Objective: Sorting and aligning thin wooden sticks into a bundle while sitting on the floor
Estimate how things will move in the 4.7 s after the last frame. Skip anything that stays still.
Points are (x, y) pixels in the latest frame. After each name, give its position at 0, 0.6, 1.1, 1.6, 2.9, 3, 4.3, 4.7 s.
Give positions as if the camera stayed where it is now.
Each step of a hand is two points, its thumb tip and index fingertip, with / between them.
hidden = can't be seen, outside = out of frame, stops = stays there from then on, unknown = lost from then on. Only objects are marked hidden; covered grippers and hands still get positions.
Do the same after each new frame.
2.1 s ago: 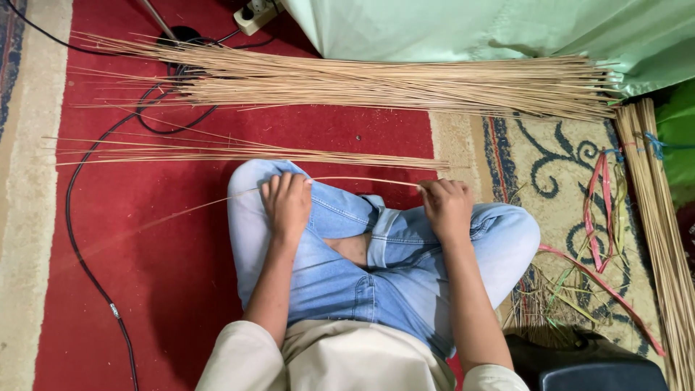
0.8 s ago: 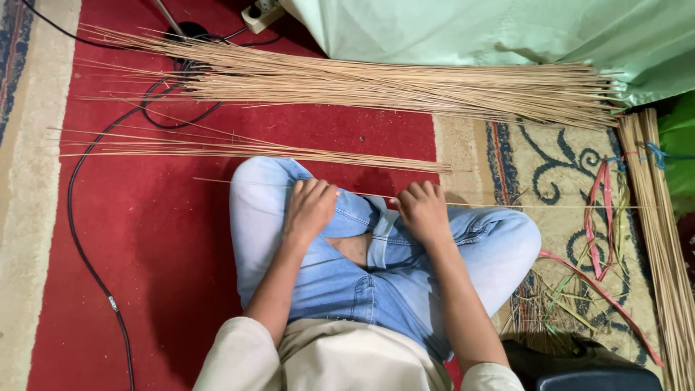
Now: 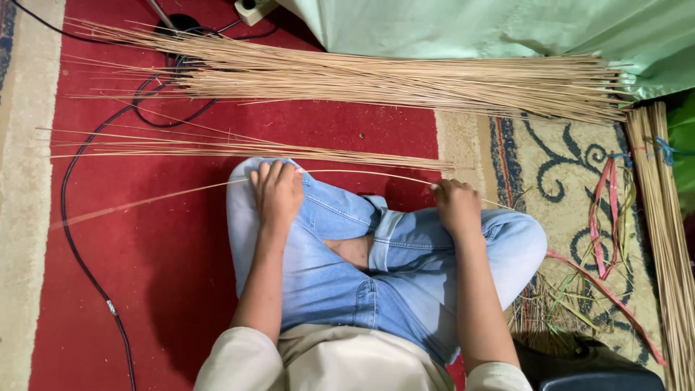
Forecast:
small bundle of thin wooden sticks: (261, 150) (256, 143) (255, 146) (252, 149) (256, 146) (258, 147) (276, 144) (274, 149)
left hand: (302, 168)/(292, 176) (309, 142)/(305, 142) (316, 145)/(318, 138) (320, 154)/(320, 142) (323, 146)/(311, 153) (326, 147)/(314, 154) (341, 155)/(328, 145) (345, 158)/(330, 156)
right hand: (433, 187)/(435, 187) (450, 160)/(453, 160) (426, 164)/(427, 155) (422, 173)/(419, 168) (522, 133)/(481, 123) (507, 131)/(471, 124) (518, 128)/(495, 118) (496, 129)/(476, 122)

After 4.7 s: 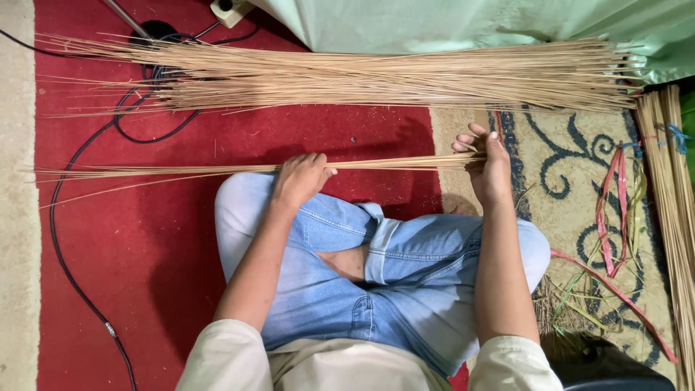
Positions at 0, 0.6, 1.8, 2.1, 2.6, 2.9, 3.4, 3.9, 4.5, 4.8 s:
small bundle of thin wooden sticks: (258, 168) (253, 165) (255, 151) (257, 158) stops
thin wooden stick: hidden hidden hidden hidden hidden hidden hidden hidden (399, 126) (381, 119)
left hand: (335, 170)/(319, 168) (334, 168)/(318, 166) (344, 158)/(332, 154) (334, 160)/(328, 158) (335, 158)/(335, 157) (340, 157)/(341, 155) (349, 150)/(339, 138) (348, 151)/(340, 137) (346, 149)/(337, 131) (336, 133)/(328, 132)
right hand: (495, 133)/(473, 125) (461, 142)/(463, 134) (401, 165)/(415, 161) (414, 160)/(421, 158) (412, 164)/(421, 160) (417, 164)/(422, 161) (408, 135)/(413, 117) (411, 127)/(416, 108) (418, 125)/(422, 123) (433, 118)/(436, 115)

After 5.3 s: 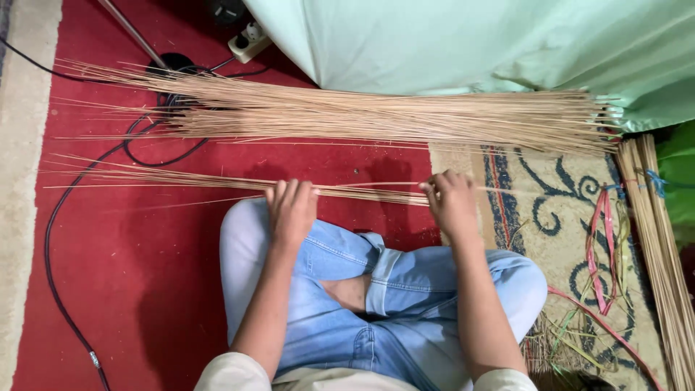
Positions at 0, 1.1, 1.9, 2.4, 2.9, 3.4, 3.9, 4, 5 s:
thin wooden stick: (335, 186) (261, 292) (247, 311) (290, 303) (372, 315) (364, 318) (326, 312) (240, 307) (367, 303)
left hand: (317, 192)/(310, 190) (329, 294)/(326, 296) (317, 309)/(309, 312) (287, 306)/(277, 308) (335, 319)/(330, 323) (350, 323)/(335, 330) (332, 318)/(318, 320) (292, 306)/(276, 311) (306, 308)/(300, 313)
right hand: (419, 186)/(427, 185) (382, 296)/(387, 293) (428, 314)/(432, 317) (443, 310)/(443, 310) (406, 319)/(408, 318) (384, 321)/(387, 318) (396, 319)/(399, 313) (431, 311)/(431, 308) (414, 309)/(417, 307)

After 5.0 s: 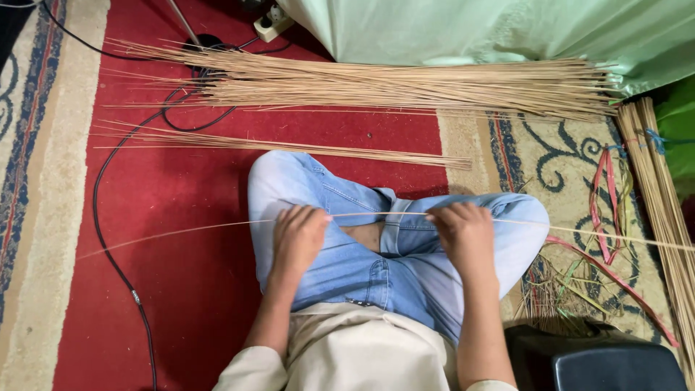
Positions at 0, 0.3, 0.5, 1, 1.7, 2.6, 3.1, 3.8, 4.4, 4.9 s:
thin wooden stick: (386, 213) (412, 206) (445, 220) (334, 212) (307, 214) (386, 218) (370, 222) (294, 214) (397, 227) (432, 218)
left hand: (332, 217)/(326, 223) (317, 210)/(310, 216) (354, 223)/(349, 228) (331, 215)/(330, 216) (319, 212)/(309, 218) (336, 219)/(327, 224) (346, 222)/(336, 227) (310, 212)/(294, 220) (361, 232)/(350, 235) (330, 218)/(326, 222)
right hand: (428, 218)/(430, 217) (445, 214)/(449, 213) (411, 223)/(413, 222) (423, 220)/(425, 219) (436, 219)/(438, 217) (439, 226)/(436, 223) (428, 225)/(429, 223) (464, 218)/(464, 219) (407, 231)/(410, 230) (437, 220)/(443, 222)

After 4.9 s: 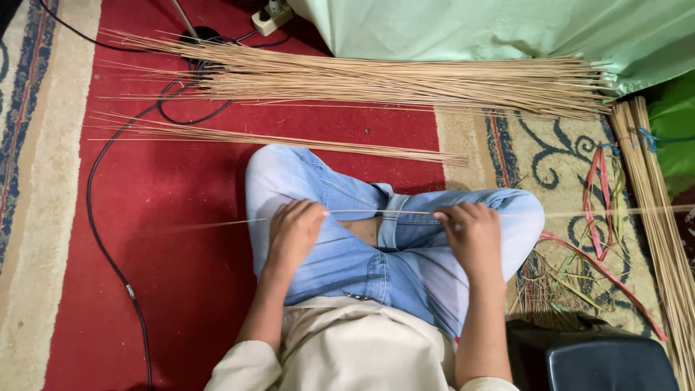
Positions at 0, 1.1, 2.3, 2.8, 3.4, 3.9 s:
thin wooden stick: (429, 212) (254, 221) (368, 218) (280, 210) (295, 217) (377, 222)
left hand: (328, 211)/(324, 215) (356, 223)/(343, 227) (349, 220)/(339, 226) (326, 208)/(318, 213) (340, 217)/(324, 221) (358, 223)/(345, 227)
right hand: (434, 214)/(440, 216) (388, 223)/(394, 222) (402, 222)/(405, 220) (426, 216)/(429, 215) (421, 222)/(420, 218) (402, 228)/(402, 226)

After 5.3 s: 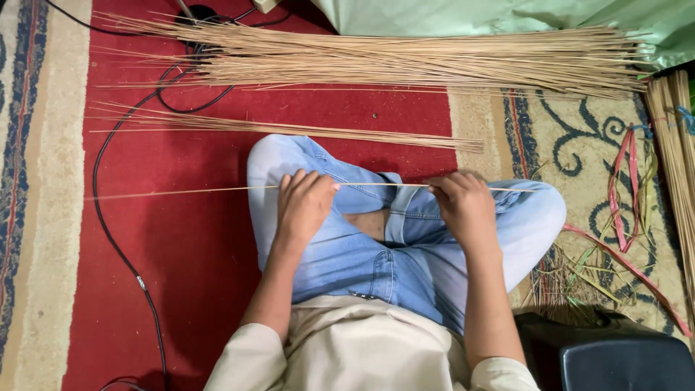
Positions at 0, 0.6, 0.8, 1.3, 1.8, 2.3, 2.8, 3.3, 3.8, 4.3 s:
small bundle of thin wooden sticks: (289, 129) (289, 117) (285, 117) (284, 122) (287, 128) (290, 131) (306, 119) (304, 121) (309, 121) (309, 119)
left hand: (338, 186)/(328, 190) (334, 125)/(327, 128) (341, 119)/(336, 124) (343, 121)/(341, 120) (345, 141)/(348, 125) (341, 142)/(344, 125) (345, 126)/(342, 131) (348, 126)/(338, 130) (362, 129)/(352, 127) (368, 128)/(354, 127)
right hand: (431, 188)/(431, 185) (455, 136)/(456, 135) (445, 132)/(446, 129) (442, 139)/(445, 132) (432, 144)/(432, 143) (431, 147)/(431, 149) (462, 133)/(475, 129) (517, 98)/(499, 103) (543, 101)/(533, 98) (558, 96)/(535, 91)

